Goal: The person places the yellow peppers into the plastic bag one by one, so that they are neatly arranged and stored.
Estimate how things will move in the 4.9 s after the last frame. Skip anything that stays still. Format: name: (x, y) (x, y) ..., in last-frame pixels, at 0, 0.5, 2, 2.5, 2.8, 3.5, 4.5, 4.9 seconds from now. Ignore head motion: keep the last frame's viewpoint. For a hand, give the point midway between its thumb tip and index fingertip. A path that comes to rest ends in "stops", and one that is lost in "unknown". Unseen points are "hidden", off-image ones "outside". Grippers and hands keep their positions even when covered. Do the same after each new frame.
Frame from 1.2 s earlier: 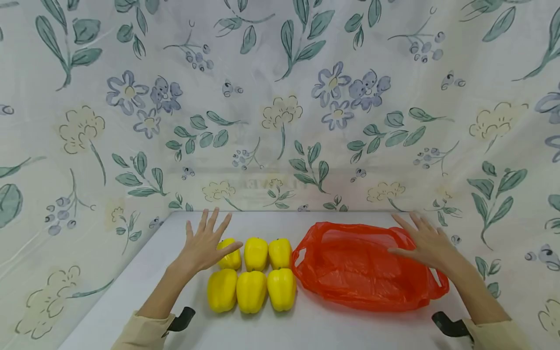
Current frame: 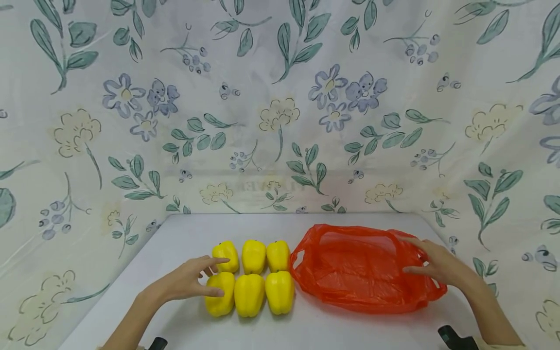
yellow bell pepper: (220, 295) (220, 292) (222, 267) (238, 254) (252, 252) (289, 245) (339, 245) (356, 248)
left hand: (220, 277) (219, 289) (220, 266) (236, 254) (250, 250) (288, 245) (337, 244) (354, 248)

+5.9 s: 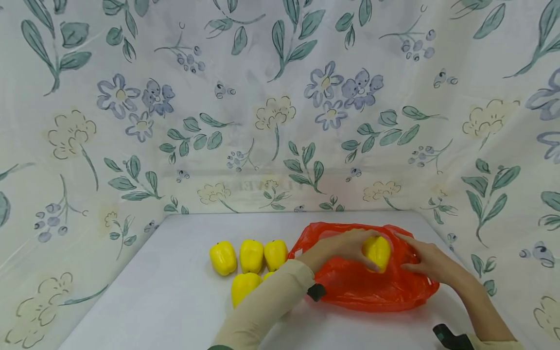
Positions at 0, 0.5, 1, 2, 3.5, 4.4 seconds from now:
left hand: (376, 254) (379, 254) (385, 255) (383, 254) (239, 263) (238, 290)

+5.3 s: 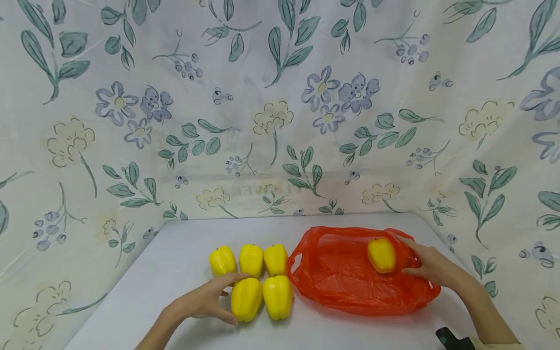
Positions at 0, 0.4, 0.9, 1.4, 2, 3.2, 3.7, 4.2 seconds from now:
yellow bell pepper: (247, 299) (246, 299) (244, 294) (242, 282) (262, 267) (330, 250) (351, 248) (351, 249)
left hand: (239, 299) (239, 298) (235, 293) (234, 282) (256, 267) (323, 250) (343, 248) (344, 249)

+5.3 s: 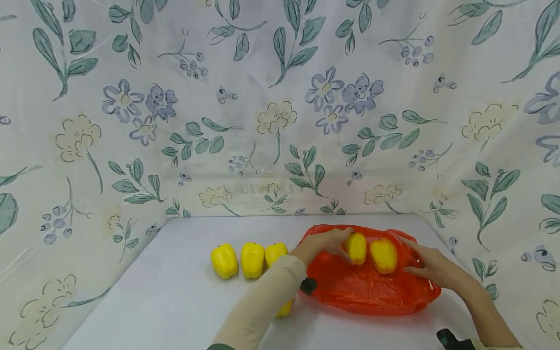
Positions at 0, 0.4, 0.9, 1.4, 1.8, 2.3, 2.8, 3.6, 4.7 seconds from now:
yellow bell pepper: (285, 308) (285, 308) (285, 308) (285, 308) (285, 308) (285, 308) (285, 308) (285, 308) (278, 295)
left hand: (350, 247) (352, 249) (353, 250) (351, 249) (341, 251) (303, 253) (273, 268) (268, 289) (272, 293)

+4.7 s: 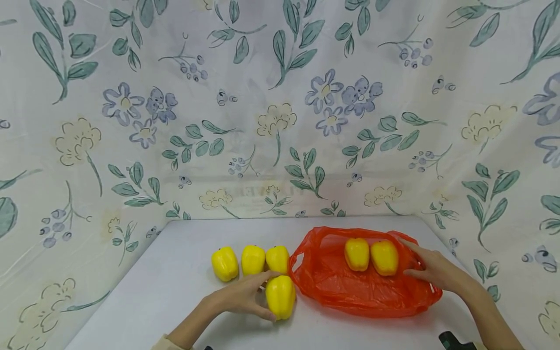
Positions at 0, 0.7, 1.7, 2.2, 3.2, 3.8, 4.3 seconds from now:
yellow bell pepper: (281, 297) (277, 290) (295, 261) (321, 246) (335, 246) (334, 249) (334, 252)
left hand: (273, 296) (270, 290) (287, 262) (315, 247) (329, 247) (328, 249) (328, 251)

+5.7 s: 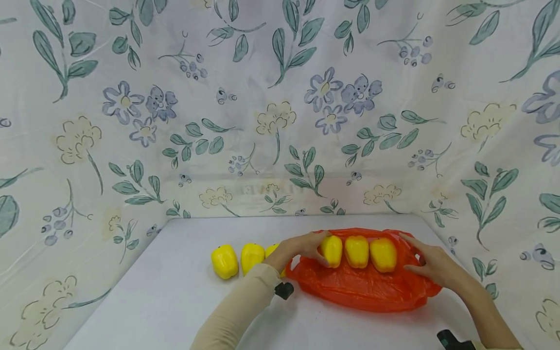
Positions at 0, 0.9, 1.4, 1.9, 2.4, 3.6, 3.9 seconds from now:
left hand: (326, 251) (324, 249) (291, 252) (232, 252) (220, 258) stops

